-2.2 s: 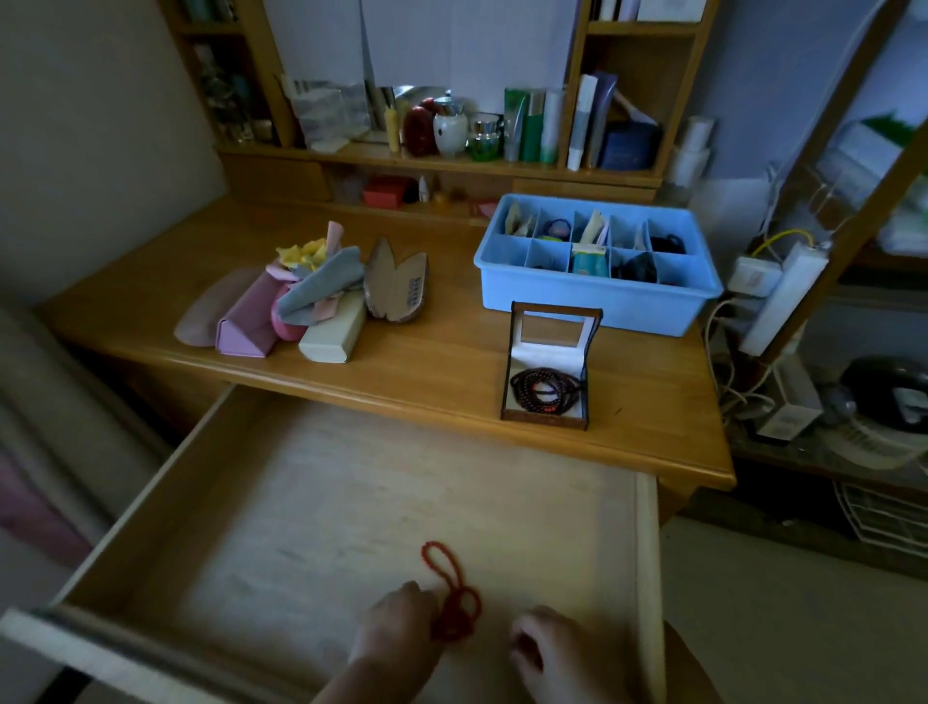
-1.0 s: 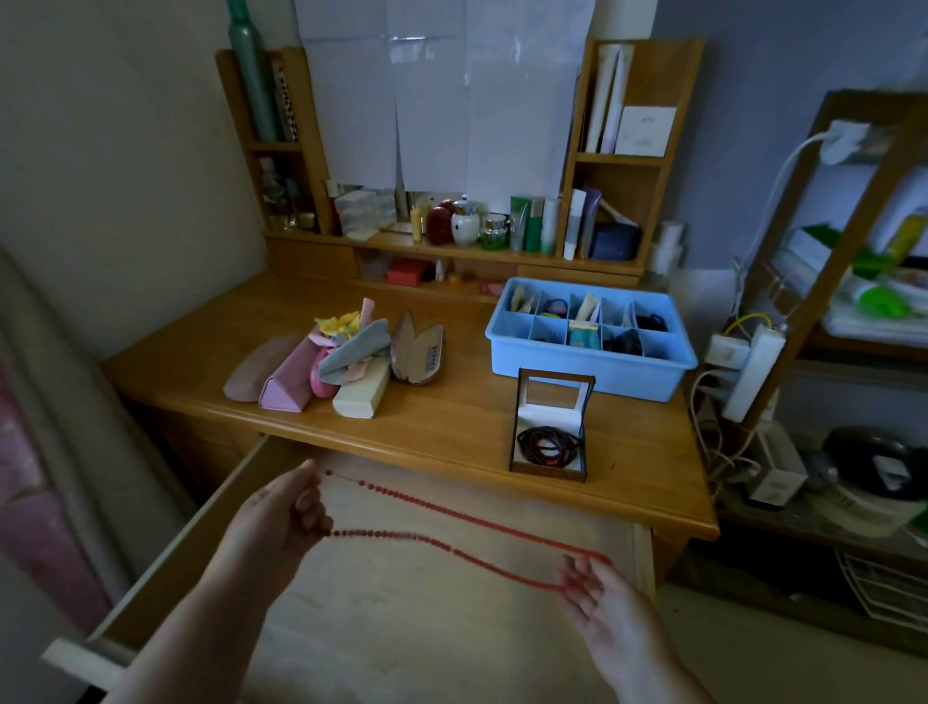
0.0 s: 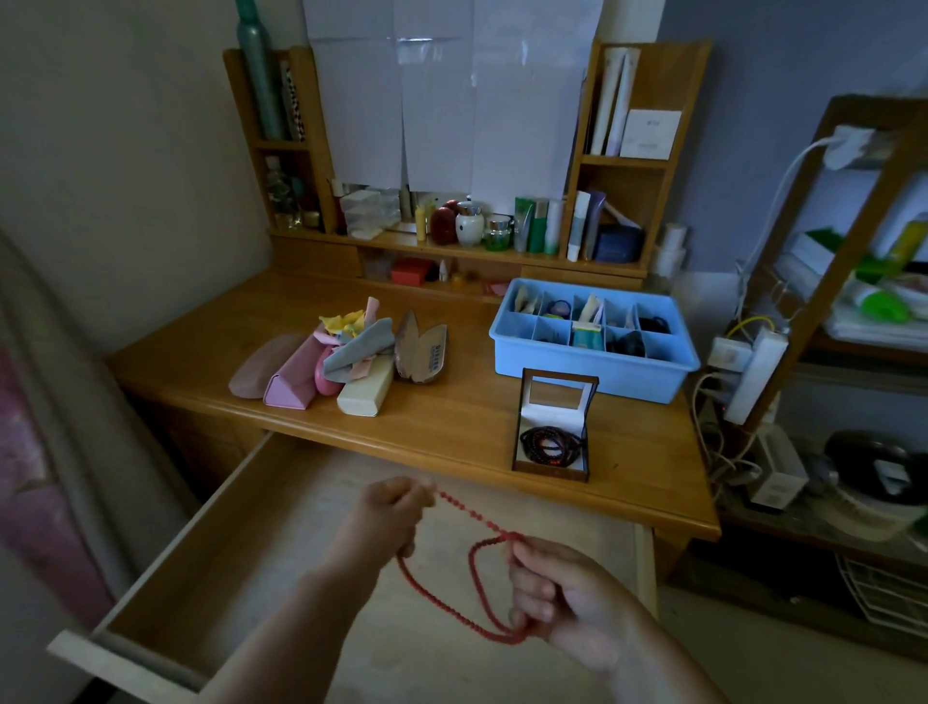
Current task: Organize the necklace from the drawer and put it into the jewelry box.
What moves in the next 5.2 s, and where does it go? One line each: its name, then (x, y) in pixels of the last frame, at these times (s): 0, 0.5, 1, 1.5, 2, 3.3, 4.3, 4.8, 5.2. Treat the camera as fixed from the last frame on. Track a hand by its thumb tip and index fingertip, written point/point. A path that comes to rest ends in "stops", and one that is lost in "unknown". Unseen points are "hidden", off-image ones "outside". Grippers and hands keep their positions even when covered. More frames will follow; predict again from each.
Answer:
red bead necklace: (476, 581) (478, 560) (483, 606) (534, 561) (512, 588) (571, 409) (581, 398) stops
left hand: (429, 481)/(434, 503) (397, 566)/(388, 558) (474, 528)/(472, 514) (474, 585)/(482, 598) (498, 566)/(495, 524) (530, 426)/(542, 417) (554, 373)/(550, 342) (541, 446)/(544, 435) (528, 435)/(513, 393)
right hand: (502, 550)/(501, 565) (570, 501)/(554, 492) (493, 555)/(493, 579) (549, 526)/(538, 518) (503, 593)/(495, 579) (587, 425)/(583, 405) (558, 480)/(603, 384) (555, 478)/(591, 392) (556, 478)/(577, 391)

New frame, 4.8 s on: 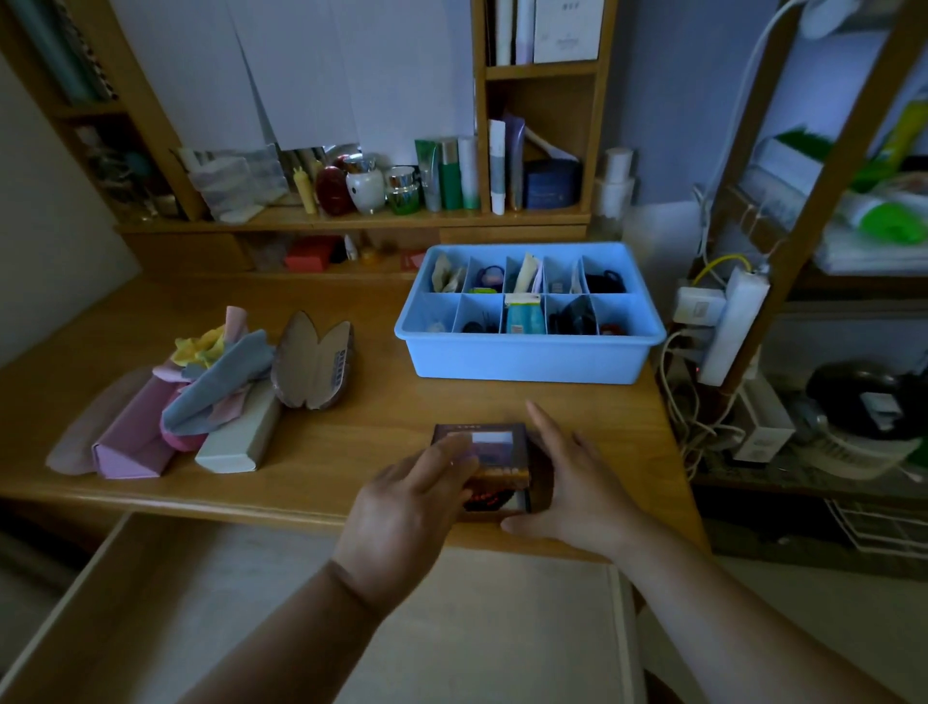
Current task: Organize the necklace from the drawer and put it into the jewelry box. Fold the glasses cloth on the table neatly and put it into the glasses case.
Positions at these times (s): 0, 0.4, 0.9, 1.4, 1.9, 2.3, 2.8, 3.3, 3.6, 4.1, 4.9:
brown jewelry box with window lid: (484, 467) (480, 470) (541, 273) (508, 291) stops
open beige glasses case: (310, 363) (310, 363) (310, 363) (310, 363) (332, 383) (438, 460) (493, 396) (493, 382) stops
light blue glasses cloth: (219, 380) (219, 380) (219, 380) (219, 380) (219, 380) (219, 380) (219, 380) (219, 380) (259, 364) (406, 458) (394, 436)
yellow glasses cloth: (199, 347) (199, 347) (199, 347) (199, 347) (199, 347) (199, 347) (199, 347) (199, 347) (200, 337) (355, 401) (349, 400)
pink glasses cloth: (235, 322) (235, 322) (235, 322) (235, 322) (235, 322) (235, 322) (235, 322) (235, 322) (239, 327) (407, 395) (405, 389)
bunch of blue and pink cloths: (222, 406) (222, 406) (222, 406) (222, 406) (222, 406) (222, 406) (222, 406) (222, 406) (242, 373) (393, 427) (344, 449)
left hand: (465, 493)/(470, 473) (443, 484)/(421, 421) (411, 450)/(403, 416) (410, 453)/(402, 419) (353, 432)/(332, 411) (375, 501)/(385, 500) (440, 440)/(454, 410) (233, 391)/(185, 331) (237, 385)/(226, 335) (371, 468)/(368, 388) (353, 415)/(356, 412)
right hand: (494, 524)/(530, 394) (495, 525)/(510, 398) (533, 308)/(574, 254) (502, 321)/(528, 272) (494, 473)/(488, 455) (488, 510)/(484, 479) (534, 433)/(540, 402) (409, 480)/(443, 498) (407, 483)/(443, 501) (427, 462)/(426, 451) (428, 416)/(425, 428)

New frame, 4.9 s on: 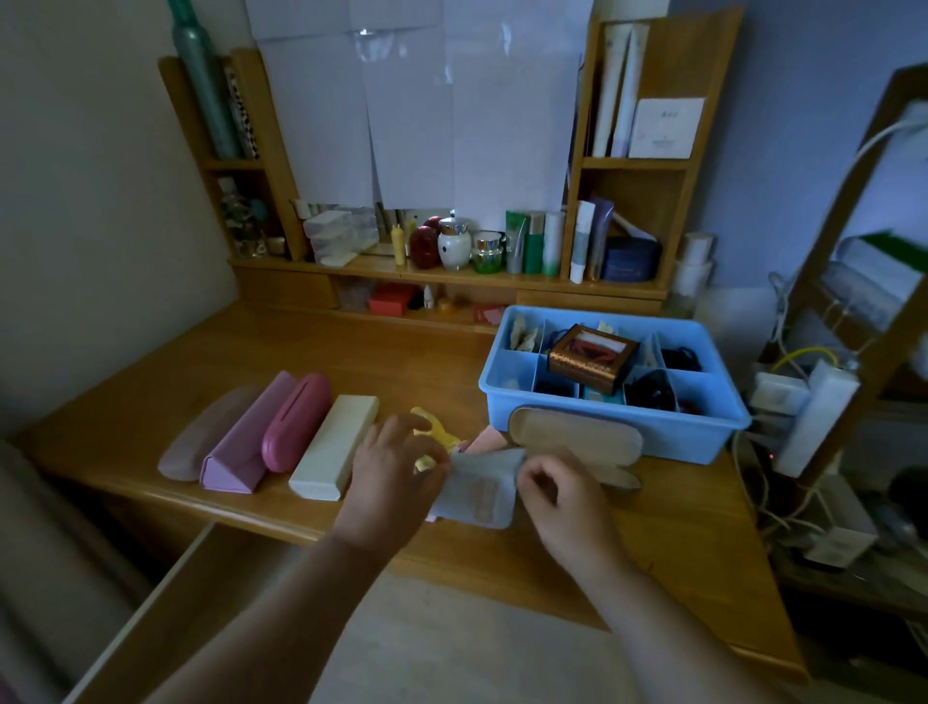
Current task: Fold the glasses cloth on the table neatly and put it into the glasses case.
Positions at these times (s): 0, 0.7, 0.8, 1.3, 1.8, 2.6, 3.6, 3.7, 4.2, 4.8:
light blue glasses cloth: (480, 488) (646, 581) (646, 582) (639, 570) (623, 501) (596, 567) (595, 574) (597, 587) (620, 698) (602, 692)
left hand: (444, 462)/(446, 459) (626, 520)/(624, 520) (606, 515)/(618, 530) (552, 483)/(565, 498) (544, 505)/(570, 496) (541, 534)/(525, 555) (560, 646)/(585, 617) (560, 642)/(579, 625) (563, 632)/(552, 657) outside
right hand: (515, 473)/(514, 485) (599, 477)/(601, 495) (621, 480)/(624, 496) (653, 512)/(659, 514) (653, 519)/(651, 519) (632, 565)/(647, 584) (600, 655)/(587, 602) (608, 644)/(594, 616) (606, 635)/(610, 661) (589, 638)/(574, 661)

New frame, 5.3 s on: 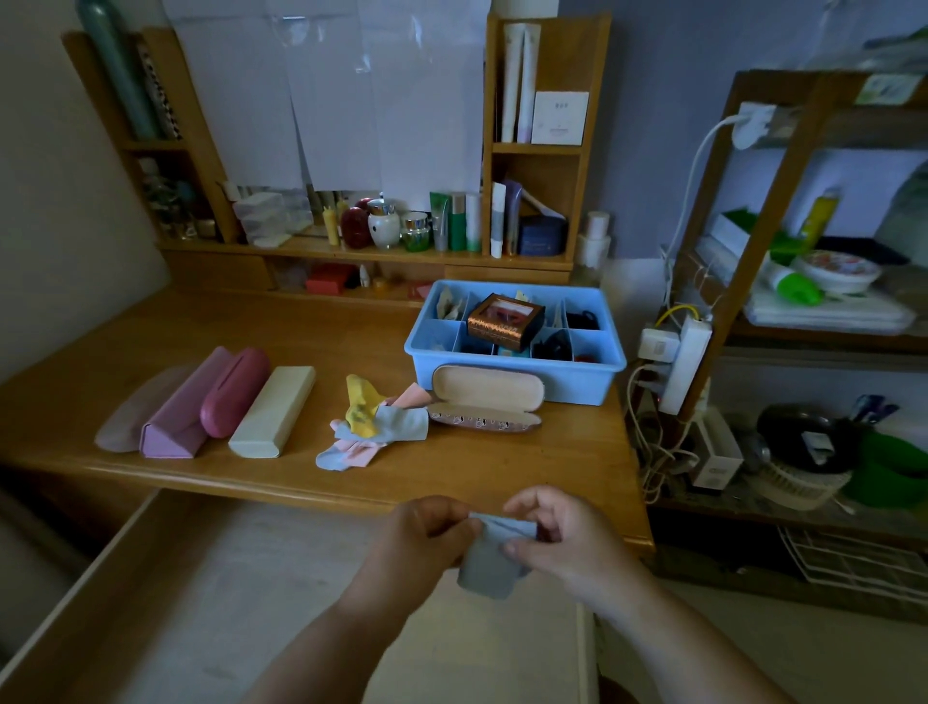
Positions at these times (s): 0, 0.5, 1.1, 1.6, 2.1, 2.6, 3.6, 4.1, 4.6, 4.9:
light blue glasses cloth: (493, 553) (492, 561) (489, 568) (493, 556) (491, 560) (530, 461) (517, 475) stops
yellow glasses cloth: (361, 404) (361, 404) (361, 404) (361, 404) (361, 404) (361, 404) (361, 388) (348, 386) (359, 388) (350, 424)
left hand: (474, 524)/(482, 537) (476, 535)/(485, 522) (473, 554)/(470, 553) (482, 555)/(480, 560) (473, 544)/(486, 512) (504, 486)/(516, 483) (366, 409)/(369, 413) (348, 338)/(347, 334) (294, 326)/(293, 310) (280, 387)/(275, 357)
right hand: (496, 546)/(499, 519) (501, 555)/(512, 536) (506, 558)/(516, 568) (503, 536)/(516, 537) (505, 536)/(494, 503) (548, 493)/(546, 495) (466, 466)/(461, 443) (341, 354)/(342, 349) (386, 362)/(385, 366) (393, 356)/(394, 372)

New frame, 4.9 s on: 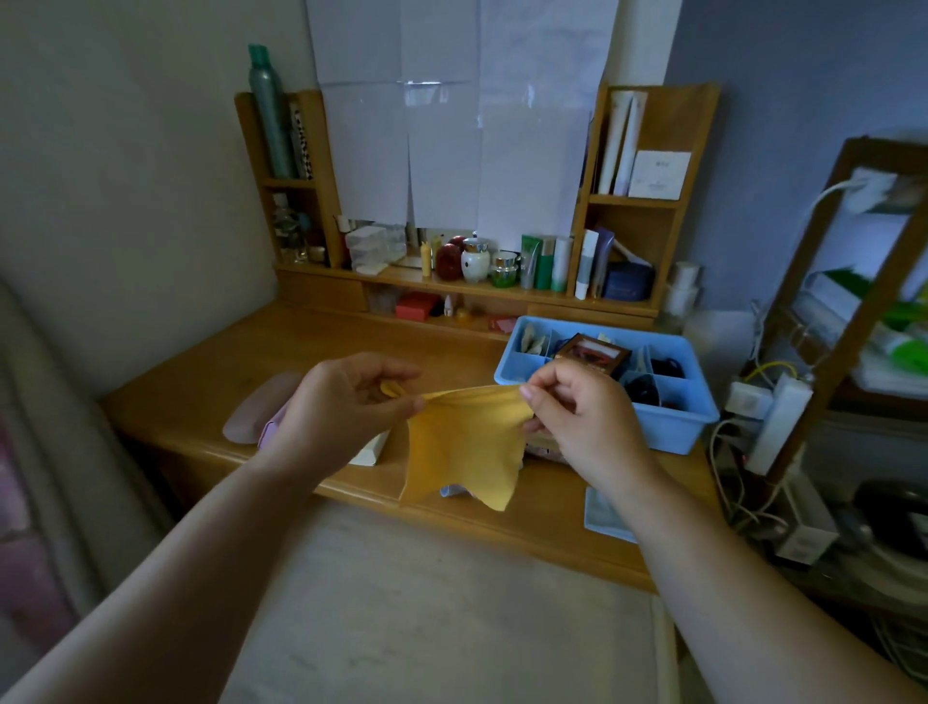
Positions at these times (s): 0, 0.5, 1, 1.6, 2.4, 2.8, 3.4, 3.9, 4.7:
yellow glasses cloth: (464, 443) (446, 540) (450, 691) (454, 692) (447, 620) (451, 671) (464, 678) (472, 670) (489, 661)
left hand: (420, 402)/(418, 376) (386, 493)/(385, 494) outside (415, 649)/(409, 655) (408, 616)/(412, 606) (405, 643)/(402, 650) (413, 683)/(423, 652) (431, 694)/(438, 617) (431, 637)/(421, 588)
right hand: (519, 385)/(523, 400) (502, 464)/(500, 479) outside (502, 652)/(509, 666) (498, 629)/(504, 631) (502, 653)/(511, 654) (505, 660)/(494, 643) (504, 692)/(493, 603) (493, 670)/(480, 597)

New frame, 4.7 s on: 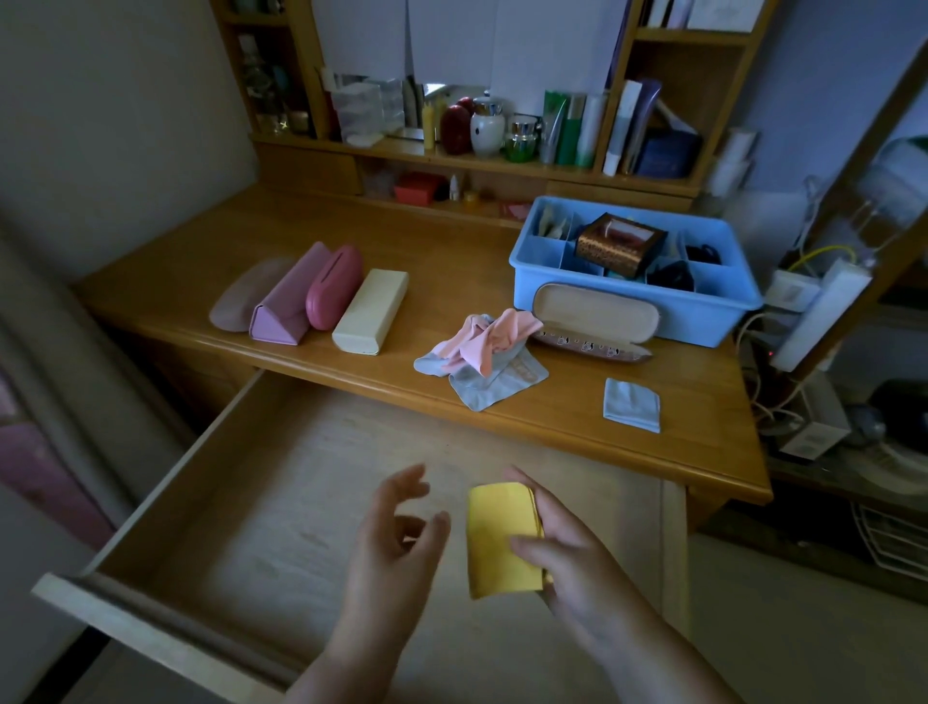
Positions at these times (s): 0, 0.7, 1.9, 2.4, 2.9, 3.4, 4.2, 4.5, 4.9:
yellow glasses cloth: (503, 538) (493, 528) (703, 419) (687, 415) (707, 424) stops
pink glasses cloth: (500, 337) (500, 337) (500, 337) (500, 337) (498, 323) (472, 318) (435, 453) (456, 568) (462, 547)
left hand: (443, 517)/(431, 471) (498, 499)/(470, 523) (679, 417)/(693, 383) (666, 385)/(676, 366) (454, 313)/(460, 326) (438, 258)/(435, 265) (368, 473)/(374, 464) (403, 614)/(407, 608) (413, 533)/(408, 545)
right hand: (506, 546)/(494, 481) (509, 531)/(476, 523) (727, 401)/(758, 362) (688, 403)/(691, 387) (532, 407)/(523, 396) (507, 303)/(508, 318) (477, 457)/(468, 460) (496, 628)/(490, 620) (506, 541)/(527, 568)

